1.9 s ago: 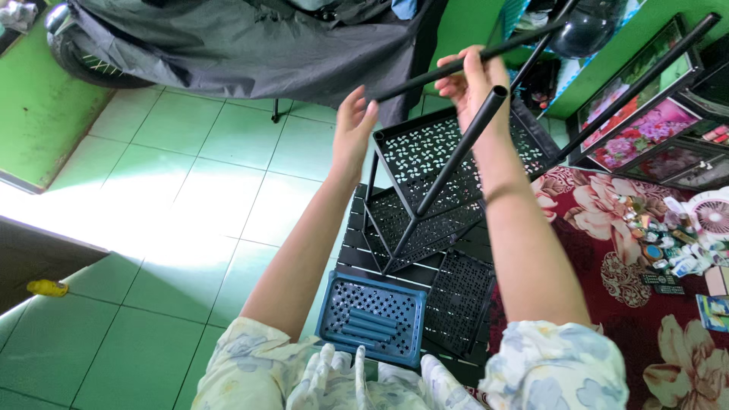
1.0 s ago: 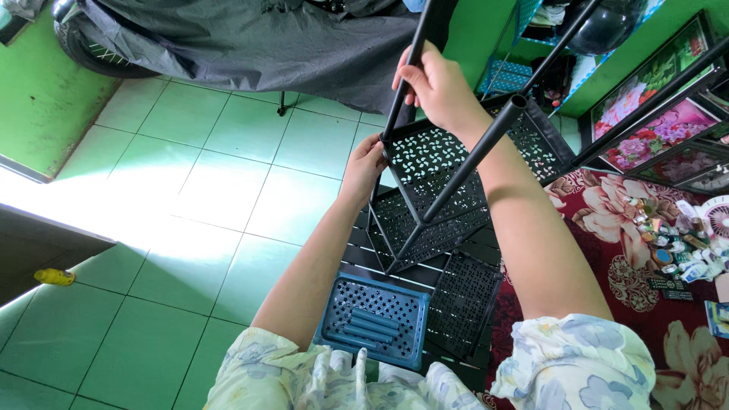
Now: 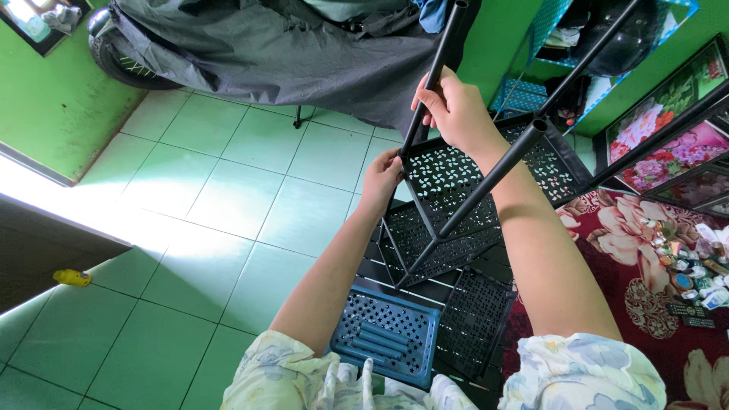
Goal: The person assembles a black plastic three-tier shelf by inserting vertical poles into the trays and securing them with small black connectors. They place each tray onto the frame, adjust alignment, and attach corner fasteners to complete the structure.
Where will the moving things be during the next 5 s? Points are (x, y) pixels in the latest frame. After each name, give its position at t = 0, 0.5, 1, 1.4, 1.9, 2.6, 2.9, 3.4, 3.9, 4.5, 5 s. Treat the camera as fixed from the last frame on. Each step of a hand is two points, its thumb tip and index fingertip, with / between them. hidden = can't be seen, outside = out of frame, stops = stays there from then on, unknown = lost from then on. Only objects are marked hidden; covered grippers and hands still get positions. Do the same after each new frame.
black shelf pole: (433, 77) (434, 78) (434, 77) (438, 77) (436, 67) (418, 63) (416, 65) (420, 67) stops
left hand: (398, 158)/(405, 150) (399, 158)/(405, 151) (399, 157)/(406, 149) (401, 156)/(406, 149) (412, 136)/(401, 113) (418, 107)/(411, 107) (420, 107)/(417, 115) (422, 108)/(419, 119) (415, 121)/(409, 112) (412, 131)/(413, 121) (412, 132)/(415, 127)
right hand: (419, 91)/(422, 91) (420, 89)/(423, 92) (419, 88)/(423, 89) (420, 87)/(426, 89) (451, 184)/(472, 151) (449, 193)/(469, 170) stops

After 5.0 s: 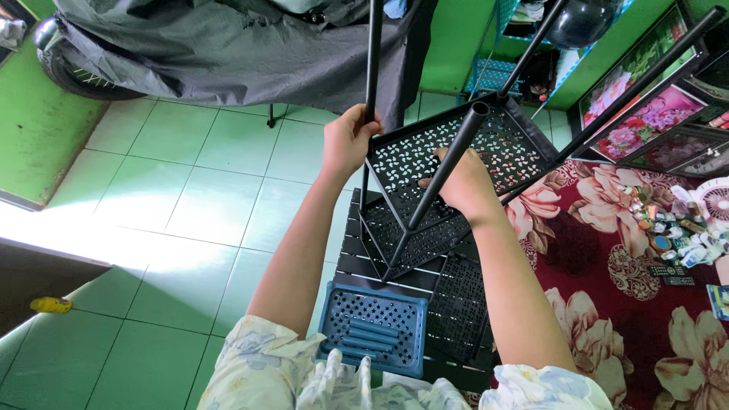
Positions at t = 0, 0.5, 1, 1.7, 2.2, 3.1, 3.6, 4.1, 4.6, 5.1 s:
black shelf pole: (374, 59) (377, 61) (375, 60) (370, 63) (369, 63) (370, 82) stops
left hand: (375, 123)/(377, 117) (376, 125)/(377, 120) (377, 132)/(370, 121) (372, 135)/(371, 125) (372, 134)/(373, 125) (366, 186)/(347, 159) (390, 291)/(364, 268) outside/(427, 389) outside outside
right hand: (420, 185)/(439, 154) (418, 184)/(439, 151) (420, 184)/(438, 155) (421, 186)/(439, 154) (421, 187)/(439, 154) (430, 184)/(448, 170) (512, 248)/(516, 233) (488, 347)/(487, 339) (475, 375)/(480, 383) (472, 355)/(471, 364)

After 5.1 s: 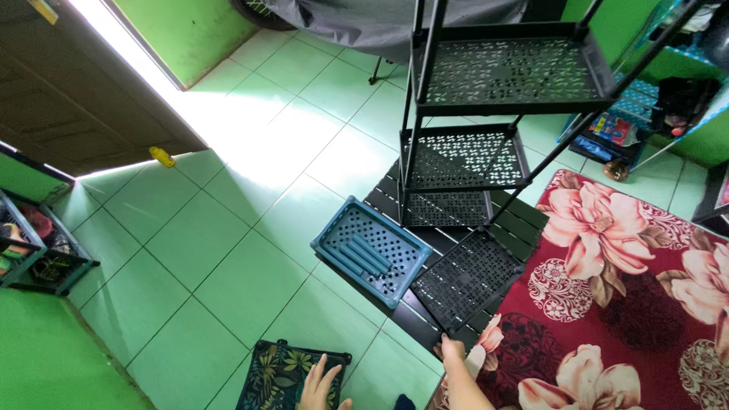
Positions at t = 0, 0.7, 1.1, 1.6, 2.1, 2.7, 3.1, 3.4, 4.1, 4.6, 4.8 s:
black perforated shelf tray: (467, 280) (472, 280) (469, 316) (449, 349) (413, 403) (424, 363) (438, 357) (451, 365) (452, 368) (437, 381) (431, 382)
left hand: (353, 388)/(340, 359) (339, 387)/(335, 361) (330, 405)/(323, 367) (325, 397)/(320, 361) (279, 358)/(308, 346) (302, 386)/(315, 367) outside/(316, 358) outside/(315, 370) outside/(308, 377) (323, 398)/(300, 357) (320, 382)/(301, 353)
right hand: (438, 317)/(434, 327) (464, 315)/(451, 330) (463, 347)/(475, 347) outside/(503, 408) outside/(523, 409) outside/(551, 376) outside/(577, 396) outside/(589, 407) outside/(584, 407) outside outside

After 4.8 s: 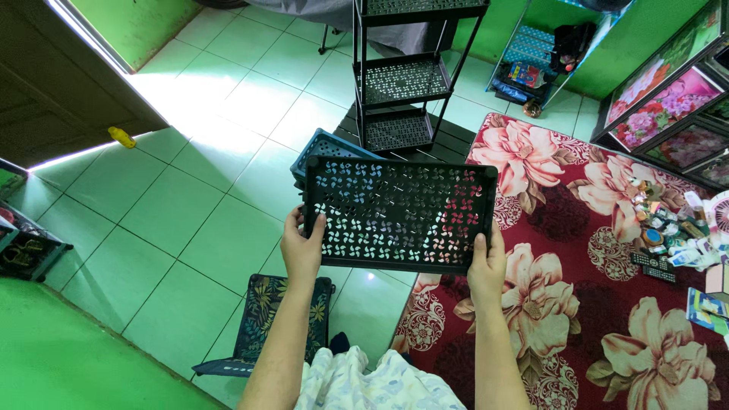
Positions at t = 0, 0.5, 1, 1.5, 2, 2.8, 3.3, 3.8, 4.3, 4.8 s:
black perforated shelf tray: (399, 215) (396, 218) (393, 220) (392, 221) (391, 222) (400, 220) (429, 218) (431, 231) (433, 229) (437, 221)
left hand: (323, 217)/(305, 208) (314, 213)/(303, 208) (310, 216)/(302, 208) (308, 217)/(301, 210) (311, 218)/(301, 212) (318, 214)/(311, 211) (333, 208)/(325, 170) (336, 232)/(335, 168) (340, 227)/(333, 168) (342, 229)/(341, 167)
right hand: (480, 234)/(487, 215) (479, 235)/(485, 216) (476, 236)/(483, 218) (475, 237)/(482, 218) (474, 238)/(479, 218) (483, 238)/(489, 220) (515, 230)/(513, 212) (525, 228)/(518, 211) (529, 227)/(524, 210) (534, 221)/(529, 204)

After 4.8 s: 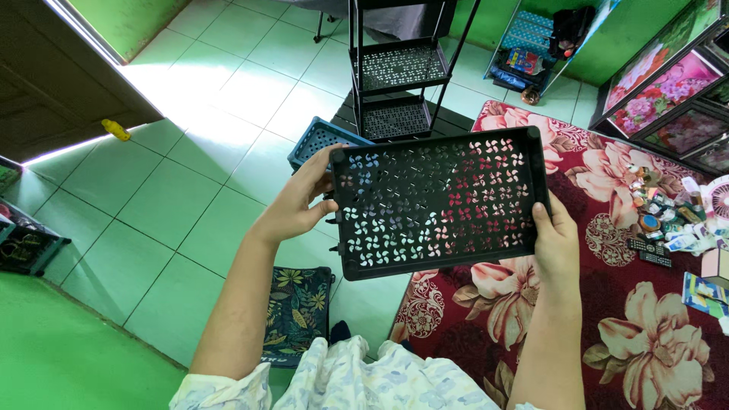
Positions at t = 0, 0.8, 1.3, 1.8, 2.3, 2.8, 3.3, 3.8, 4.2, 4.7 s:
black perforated shelf tray: (439, 203) (437, 204) (442, 187) (444, 186) (443, 190) (447, 190) (448, 190) (443, 191) (442, 196) (449, 194)
left hand: (343, 209)/(342, 147) (342, 194)/(339, 141) (329, 187)/(320, 161) (309, 198)/(326, 166) (307, 212)/(323, 173) (315, 216)/(325, 171) (319, 210)/(316, 178) (320, 203)/(318, 184) (321, 203)/(320, 194) (320, 191)/(332, 179)
right hand: (535, 203)/(531, 187) (534, 209)/(531, 192) (535, 216)/(535, 198) (538, 219)/(538, 198) (542, 222)/(539, 201) (546, 225)/(547, 203) (545, 224)/(547, 200) (548, 225)/(546, 201) (548, 224)/(547, 203) (552, 223)/(556, 198)

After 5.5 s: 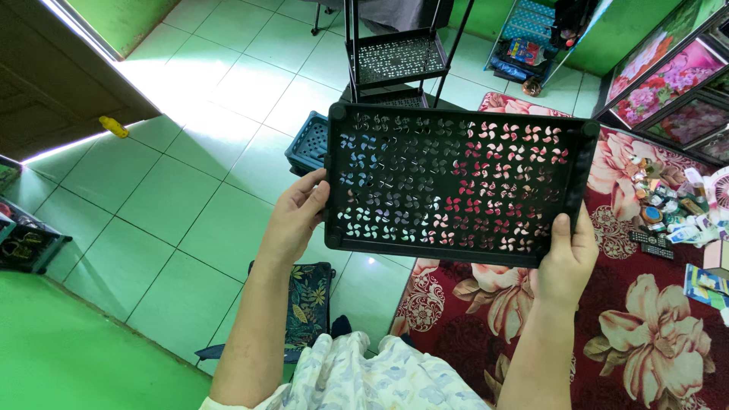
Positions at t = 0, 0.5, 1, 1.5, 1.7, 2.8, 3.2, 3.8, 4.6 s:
black perforated shelf tray: (458, 184) (458, 185) (458, 187) (467, 176) (467, 176) (468, 179) (456, 187) (445, 213) (414, 121)
left hand: (323, 184)/(330, 172) (326, 184)/(337, 175) (326, 184)/(334, 175) (321, 189)/(343, 189) (331, 194)/(340, 184) (317, 162)/(339, 159) (336, 164)/(346, 167) (391, 209)/(403, 194) (434, 191)/(414, 159)
right hand: (560, 214)/(566, 188) (562, 214)/(566, 188) (560, 214)/(567, 188) (566, 211)/(571, 189) (566, 211)/(570, 188) (567, 212)/(569, 191) (557, 215)/(563, 190) (530, 140)/(517, 144) (480, 180)/(476, 172)

